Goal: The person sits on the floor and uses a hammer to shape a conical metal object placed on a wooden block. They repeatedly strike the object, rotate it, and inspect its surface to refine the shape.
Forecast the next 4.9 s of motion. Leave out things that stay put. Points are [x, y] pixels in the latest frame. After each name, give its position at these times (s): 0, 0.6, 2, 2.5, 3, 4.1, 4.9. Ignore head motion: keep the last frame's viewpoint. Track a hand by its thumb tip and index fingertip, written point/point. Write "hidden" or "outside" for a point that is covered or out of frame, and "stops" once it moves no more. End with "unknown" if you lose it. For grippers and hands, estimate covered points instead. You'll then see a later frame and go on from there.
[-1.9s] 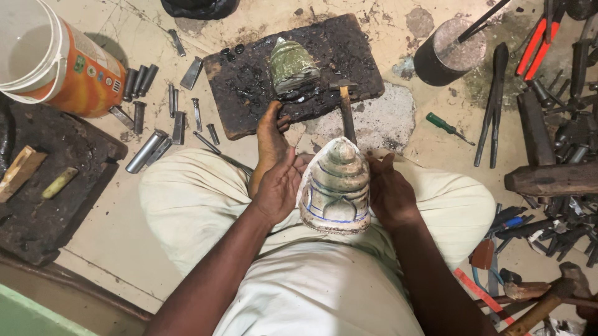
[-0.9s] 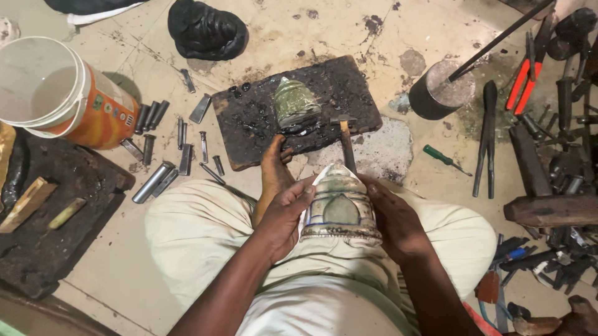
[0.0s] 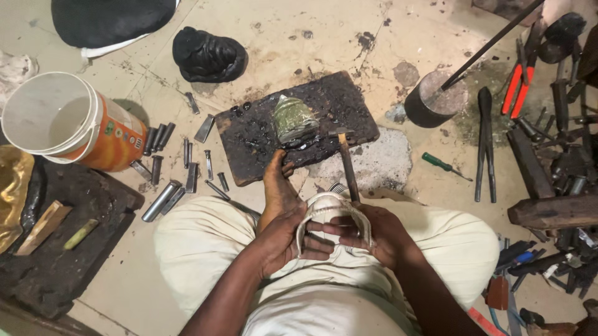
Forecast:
conical embossed metal shell: [333, 213] [329, 217] [339, 234] [338, 240] [337, 245] [327, 236] [328, 240]
left hand: [301, 203]/[319, 216] [299, 211]/[312, 238] [301, 213]/[306, 179] [296, 212]/[316, 189] [298, 213]/[316, 197] [285, 208]/[311, 203] [288, 214]/[309, 206]
right hand: [361, 205]/[342, 211] [356, 231]/[345, 238] [383, 205]/[373, 173] [387, 205]/[370, 186] [389, 209]/[368, 191] [368, 205]/[345, 196] [368, 206]/[345, 197]

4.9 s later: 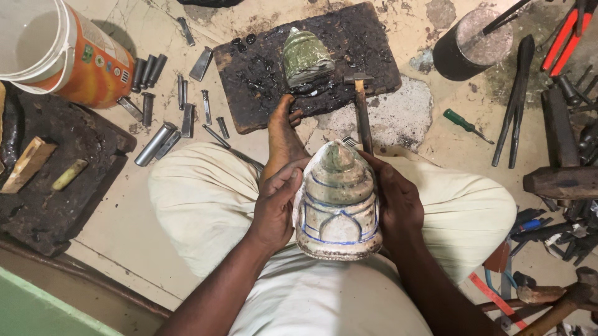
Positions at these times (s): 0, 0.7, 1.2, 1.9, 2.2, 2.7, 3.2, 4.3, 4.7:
conical embossed metal shell: [337, 203] [333, 209] [329, 224] [317, 228] [316, 226] [312, 221] [315, 220] [299, 165] [300, 54]
left hand: [295, 172]/[318, 163] [296, 175]/[322, 177] [297, 191]/[317, 203] [290, 193]/[311, 203] [291, 192]/[309, 205] [290, 192]/[308, 200] [286, 184]/[309, 196] [254, 134]/[285, 120] [257, 27]/[271, 37]
right hand: [387, 168]/[360, 155] [370, 174]/[346, 178] [354, 184]/[341, 199] [354, 196]/[338, 201] [347, 193]/[337, 206] [345, 193]/[335, 202] [343, 187]/[325, 195] [314, 191]/[338, 134] [290, 56]/[311, 12]

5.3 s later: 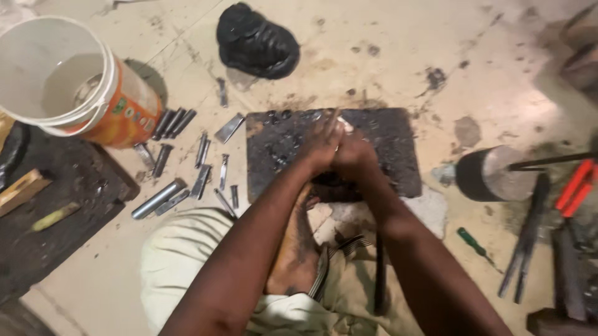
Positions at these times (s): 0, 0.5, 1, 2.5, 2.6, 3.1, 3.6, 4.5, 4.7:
conical embossed metal shell: [340, 126] [340, 136] [342, 133] [334, 141] stops
pitch-covered wooden board: [333, 155] [333, 155] [333, 155] [333, 155] [333, 155] [347, 151] [351, 152] [361, 163] [359, 164]
small long-handled hammer: [379, 266] [379, 266] [379, 266] [379, 266] [379, 266] [395, 242] [400, 252] [392, 278] [391, 276]
left hand: [343, 118]/[340, 100] [347, 150]/[342, 113] [350, 169]/[366, 141] [310, 159]/[310, 118] [282, 145]/[271, 110] [316, 109]/[306, 103] [307, 108]/[309, 98] [306, 121]/[324, 102] [305, 125]/[323, 102]
right hand: [327, 147]/[328, 127] [376, 143]/[391, 115] [397, 221]/[404, 199] [399, 212]/[400, 198] [398, 212]/[401, 198] [372, 224]/[373, 228] [371, 232]/[367, 233] [367, 228]/[369, 235] [366, 228]/[367, 236]

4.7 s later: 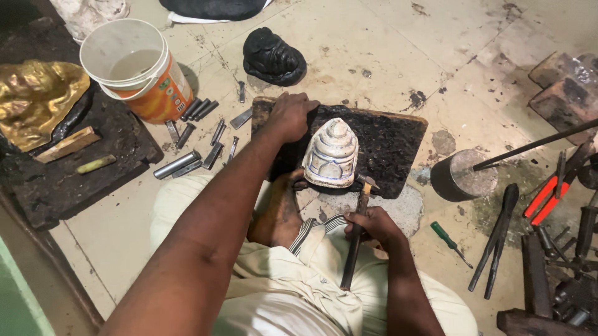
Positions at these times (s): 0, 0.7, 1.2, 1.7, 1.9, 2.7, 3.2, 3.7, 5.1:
pitch-covered wooden board: [340, 149] [343, 150] [347, 148] [353, 149] [352, 148] [352, 149] [352, 147] [335, 144] [326, 142]
left hand: [300, 119]/[316, 103] [331, 136]/[317, 101] [328, 163]/[318, 103] [318, 165]/[317, 103] [315, 164]/[317, 103] [304, 152]/[316, 103] [300, 142]/[316, 101] [301, 132]/[314, 96] [303, 136]/[308, 95]
right hand: [348, 215]/[350, 226] [352, 216]/[350, 228] [352, 216]/[353, 224] [352, 216]/[352, 225] [353, 215]/[352, 225] [351, 217]/[352, 227] [353, 217]/[355, 226] [348, 211]/[348, 225] [343, 210]/[340, 219]

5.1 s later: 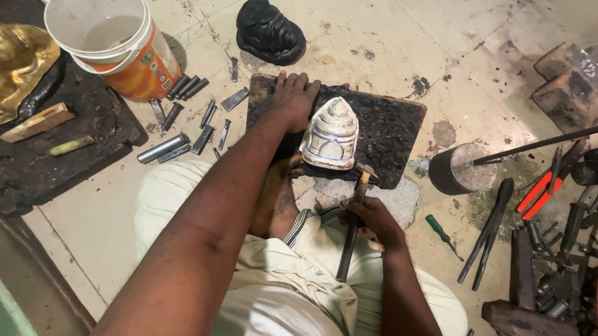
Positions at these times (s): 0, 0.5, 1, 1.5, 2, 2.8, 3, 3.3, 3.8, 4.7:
pitch-covered wooden board: [335, 133] [334, 135] [334, 135] [337, 133] [334, 134] [334, 134] [332, 133] [326, 139] [323, 144] [340, 147]
left hand: [309, 123]/[316, 78] [309, 126]/[315, 80] [301, 118]/[316, 82] [299, 117]/[317, 80] [295, 119]/[315, 83] [291, 118]/[312, 83] [289, 116]/[309, 82] [286, 117]/[304, 89] [283, 117]/[299, 97] [349, 147]/[323, 100]

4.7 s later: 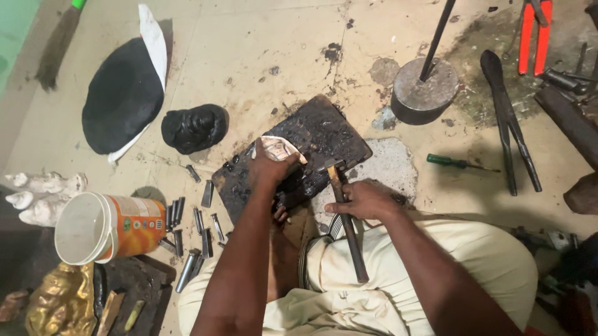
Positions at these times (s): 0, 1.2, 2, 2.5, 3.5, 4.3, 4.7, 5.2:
conical embossed metal shell: [280, 149] [279, 154] [277, 157] [279, 161] [272, 232] [335, 245] [316, 262] [309, 250]
small long-handled hammer: [347, 222] [347, 225] [348, 223] [350, 229] [347, 220] [320, 189] stops
left hand: [298, 157]/[255, 138] [268, 173]/[275, 154] [265, 139]/[241, 135] [278, 150]/[254, 147] [283, 261]/[269, 260] [309, 328]/[266, 280] [266, 274]/[261, 227] [259, 277]/[283, 247]
right hand: [327, 211]/[342, 205] [327, 211]/[340, 205] [333, 192]/[345, 187] [333, 203]/[338, 199] [336, 186]/[344, 185] [347, 259]/[347, 225] [343, 261]/[336, 243] [340, 262]/[346, 222]

